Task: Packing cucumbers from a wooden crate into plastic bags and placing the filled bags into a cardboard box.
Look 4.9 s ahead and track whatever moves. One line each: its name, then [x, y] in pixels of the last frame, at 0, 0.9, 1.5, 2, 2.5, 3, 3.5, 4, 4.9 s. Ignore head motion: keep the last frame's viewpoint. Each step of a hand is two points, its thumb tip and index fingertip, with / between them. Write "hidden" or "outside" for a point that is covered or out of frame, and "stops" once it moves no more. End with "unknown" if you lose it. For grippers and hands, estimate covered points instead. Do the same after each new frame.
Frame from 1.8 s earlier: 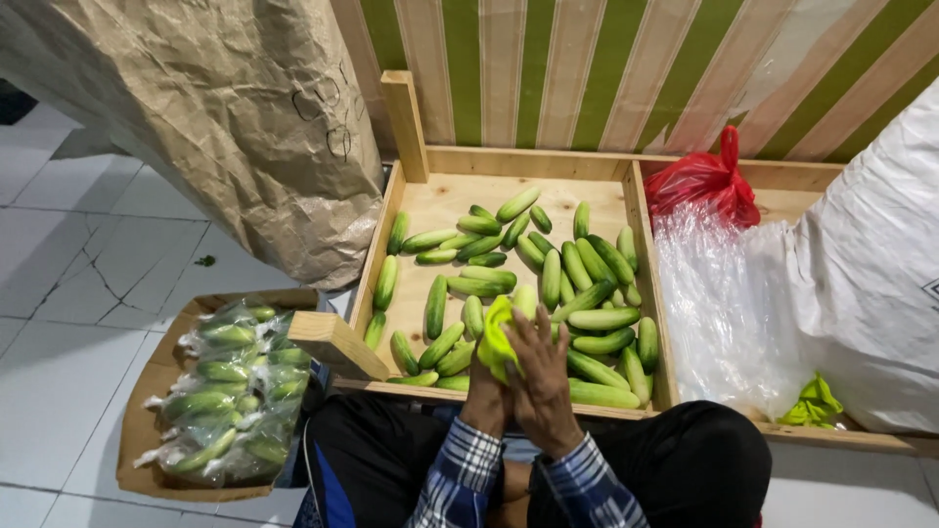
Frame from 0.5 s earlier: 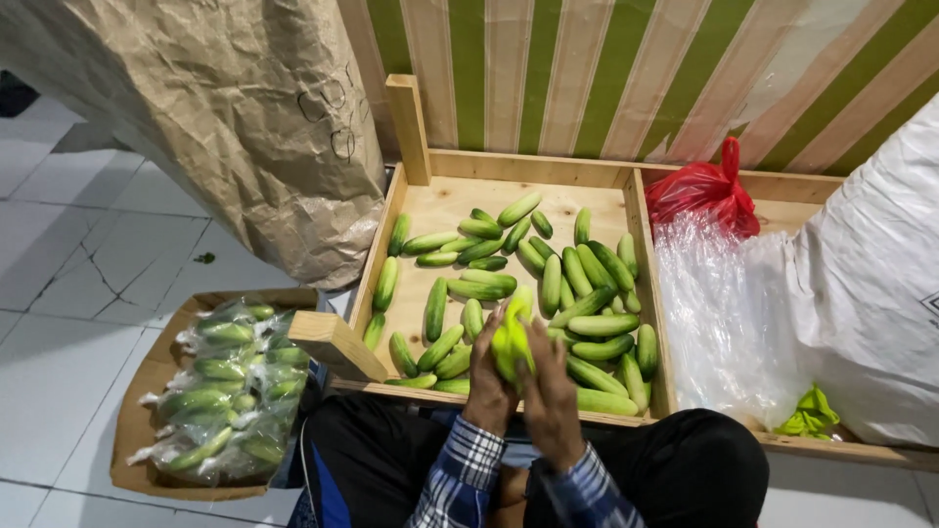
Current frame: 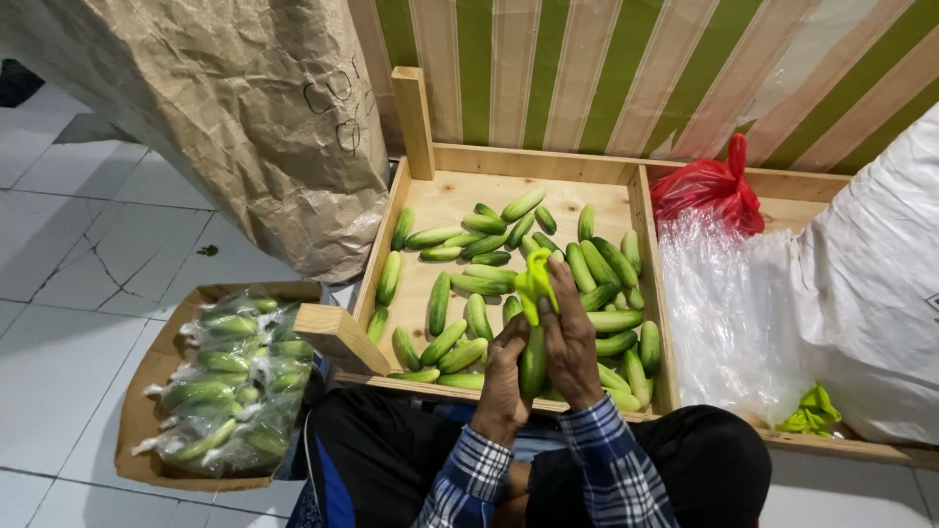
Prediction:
green cucumber: [534, 349] [516, 337] [517, 330] [516, 324] [505, 325] [521, 349] [538, 356] [518, 338] [530, 356]
neon yellow-green cloth: [536, 283] [514, 323] [537, 350] [535, 340] [522, 365] [515, 315] [540, 290] [545, 340] [545, 292]
left hand: [534, 325]/[541, 303] [507, 317]/[508, 295] [497, 310]/[523, 299] [498, 313]/[504, 293] [486, 306]/[510, 296] [512, 325]/[526, 304] [532, 327]/[549, 316] [502, 312]/[512, 309] [507, 318]/[537, 299]
right hand: [542, 300]/[539, 268] [521, 353]/[524, 312] [541, 362]/[530, 341] [531, 358]/[539, 335] [522, 393]/[532, 351] [522, 344]/[522, 301] [551, 292]/[534, 278] [544, 349]/[529, 329] [547, 297]/[529, 280]

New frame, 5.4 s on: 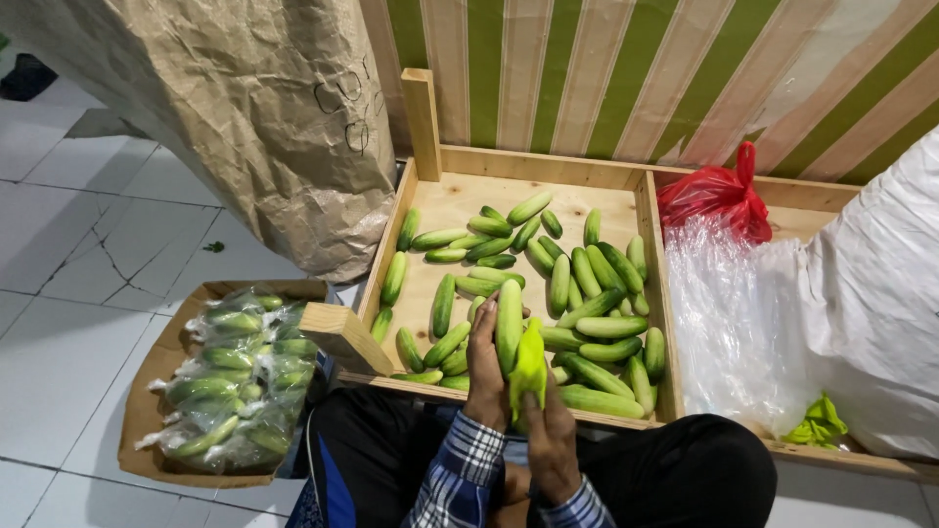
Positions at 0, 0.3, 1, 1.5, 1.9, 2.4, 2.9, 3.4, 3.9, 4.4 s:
green cucumber: [509, 329] [523, 332] [523, 334] [526, 357] [517, 343] [518, 339] [537, 364] [527, 342] [530, 334] [537, 353]
neon yellow-green cloth: [528, 368] [503, 353] [512, 366] [540, 327] [542, 352] [534, 362] [548, 299] [554, 319] [522, 365] [553, 302]
left hand: [494, 301]/[506, 292] [512, 306]/[523, 293] [507, 324]/[524, 308] [519, 318]/[521, 312] [505, 317]/[531, 314] [510, 316]/[518, 300] [536, 320]/[545, 303] [514, 314]/[519, 297] [512, 321]/[523, 310] [533, 320]/[545, 318]
right hand: [530, 393]/[543, 359] [506, 379]/[504, 343] [521, 394]/[518, 357] [544, 344]/[540, 321] [546, 377]/[545, 343] [539, 388]/[558, 343] [554, 308]/[549, 279] [560, 318]/[541, 307] [527, 391]/[535, 350] [561, 305]/[551, 288]

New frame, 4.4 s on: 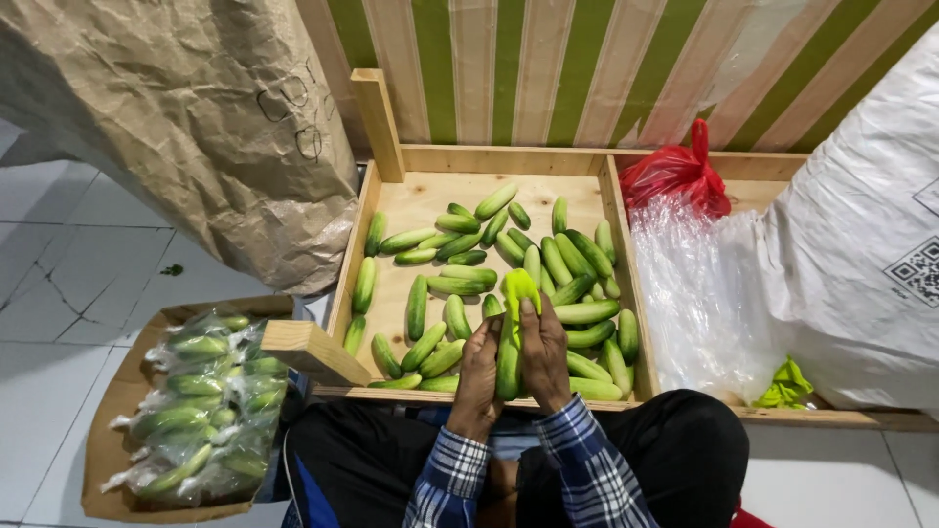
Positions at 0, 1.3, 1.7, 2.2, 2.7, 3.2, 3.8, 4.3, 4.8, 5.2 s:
green cucumber: [511, 349] [498, 342] [503, 339] [504, 340] [506, 342] [506, 343] [505, 316] [486, 317] [497, 318] [501, 319]
neon yellow-green cloth: [521, 296] [529, 370] stops
clear plastic bag: hidden hidden hidden hidden hidden [743, 257] [526, 245] [469, 264] [471, 268] [476, 263]
left hand: [504, 316]/[516, 313] [487, 316]/[512, 322] [493, 315]/[512, 318] [494, 316]/[514, 314] [496, 321]/[513, 317] [496, 322]/[516, 321] [498, 293]/[517, 293] [478, 299]/[486, 282] [501, 308]/[498, 282] [491, 308]/[492, 285]
right hand: [529, 299]/[518, 282] [521, 331]/[523, 321] [597, 277]/[598, 280] [700, 292]/[719, 290] [719, 307]/[717, 305] [737, 257]/[735, 270] [564, 302]/[544, 276] [531, 331]/[507, 312] [493, 306]/[506, 304] [501, 295]/[502, 311]

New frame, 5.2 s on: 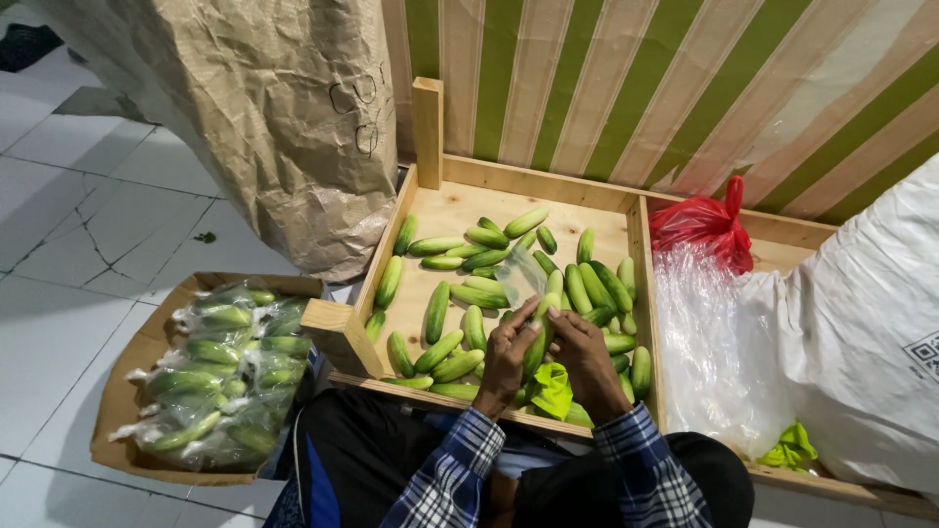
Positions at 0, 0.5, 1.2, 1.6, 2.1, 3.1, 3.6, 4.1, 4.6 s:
green cucumber: [538, 333] [591, 324] [581, 315] [586, 326] [582, 324] [588, 321] [576, 320] [561, 329] [534, 359]
clear plastic bag: [522, 276] [541, 313] [536, 340] [534, 337] [526, 314] [546, 328] [550, 337] [541, 355] [541, 348]
left hand: [530, 321]/[532, 299] [521, 318]/[503, 286] [526, 319]/[526, 325] [521, 317]/[521, 321] [550, 318]/[531, 319] [528, 307]/[532, 312] [536, 310]/[539, 315] [547, 312]/[551, 316] [543, 306]/[548, 311]
right hand: [544, 309]/[541, 325] [598, 296]/[577, 297] [558, 332]/[553, 306] [551, 321]/[552, 307] [544, 326]/[559, 315] [580, 308]/[578, 296] [574, 342]/[568, 308] [569, 342]/[558, 316] [572, 314]/[563, 312]

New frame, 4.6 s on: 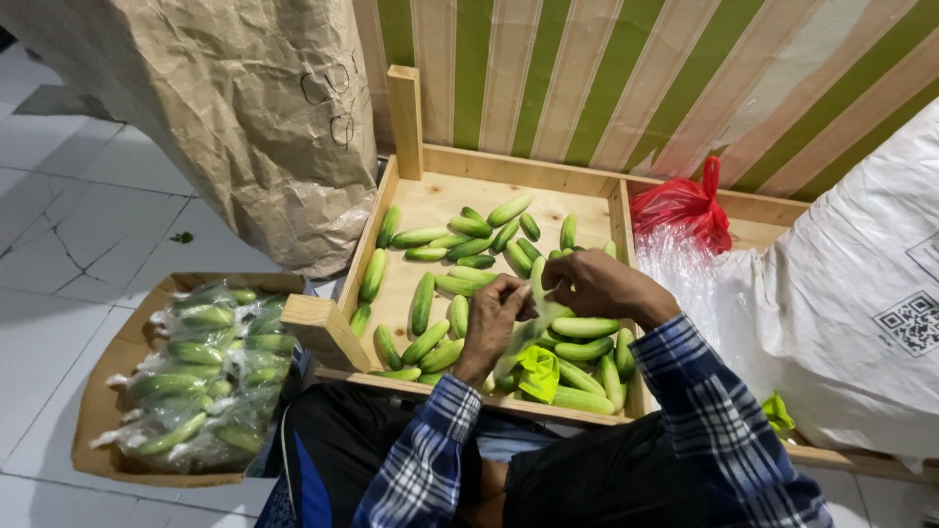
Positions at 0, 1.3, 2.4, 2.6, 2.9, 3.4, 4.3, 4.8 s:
green cucumber: [521, 340] [509, 326] [510, 316] [512, 322] [506, 319] [505, 328] stops
clear plastic bag: [527, 330] [517, 316] [529, 305] [530, 303] [527, 302] [528, 312] [535, 311] [539, 311]
left hand: [528, 288]/[532, 293] [528, 287]/[524, 274] [523, 266]/[520, 268] [509, 256]/[515, 260] [513, 260]/[521, 260] [523, 271]/[533, 270] [514, 276]/[526, 274] [515, 273]/[529, 271]
right hand: [556, 294]/[548, 293] [544, 294]/[541, 294] [544, 280]/[540, 259] [551, 270]/[546, 254] [555, 289]/[549, 265] [557, 312]/[558, 312] [602, 272]/[602, 266] [572, 290]/[570, 275]

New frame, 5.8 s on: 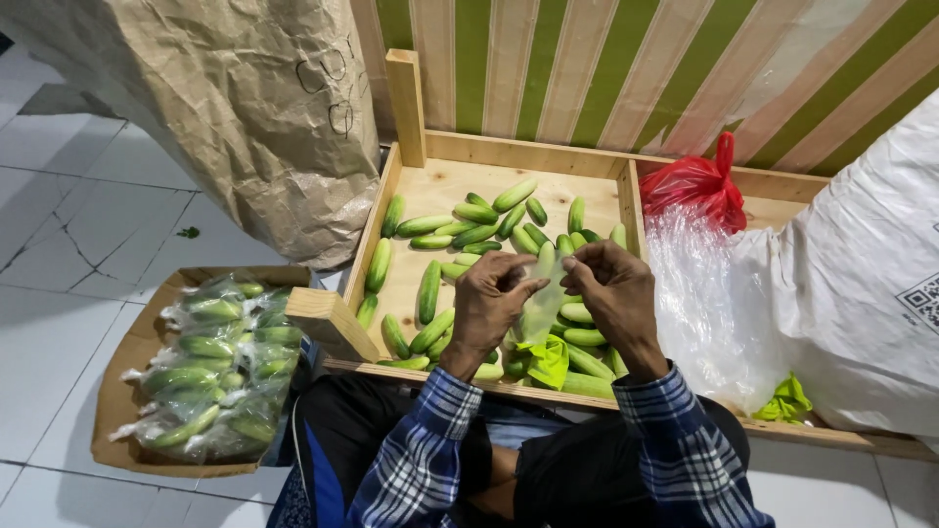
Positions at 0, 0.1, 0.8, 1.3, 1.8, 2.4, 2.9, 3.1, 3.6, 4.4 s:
green cucumber: [518, 321] [518, 321] [521, 316] [524, 313] hidden hidden [514, 321] [516, 326] [516, 344] [521, 349]
clear plastic bag: [538, 301] [540, 301] [539, 285] [532, 302] [536, 281] [527, 294] [523, 304] [523, 313] [522, 331] [523, 334]
left hand: [547, 278]/[532, 260] [545, 264]/[539, 265] [543, 274]/[553, 253] [543, 270]/[538, 264] [536, 267]/[548, 257] [541, 263]/[549, 257] [524, 255]/[533, 279] [535, 260]/[536, 285] [539, 264]/[549, 282] [536, 269]/[544, 291]
right hand: [564, 262]/[571, 260] [561, 263]/[569, 261] [550, 269]/[557, 253] [546, 267]/[553, 250] [540, 267]/[543, 251] [532, 258]/[533, 251] [545, 258]/[542, 221] [526, 267]/[515, 251] [546, 255]/[532, 254] [547, 270]/[538, 250]

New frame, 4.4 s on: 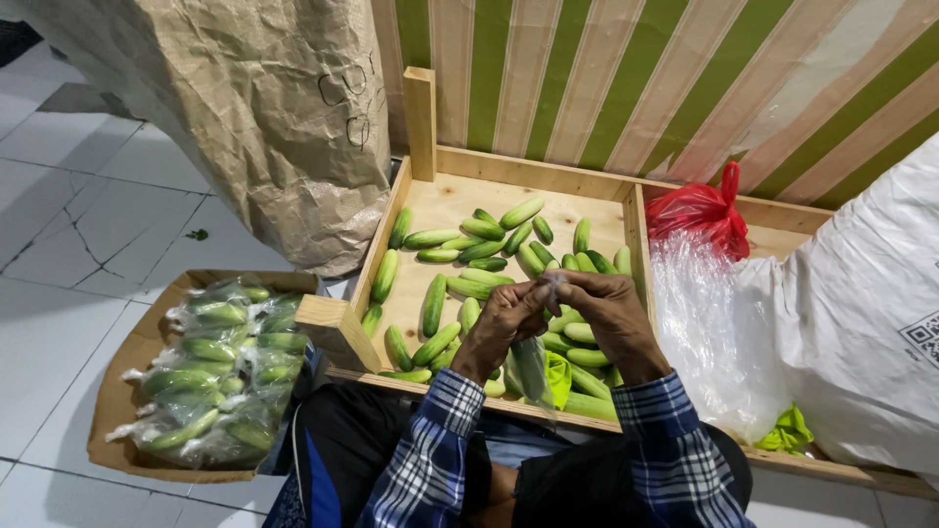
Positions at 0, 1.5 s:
left hand: [549, 288]/[556, 309] [573, 291]/[573, 318]
right hand: [559, 289]/[550, 269] [576, 265]/[572, 263]

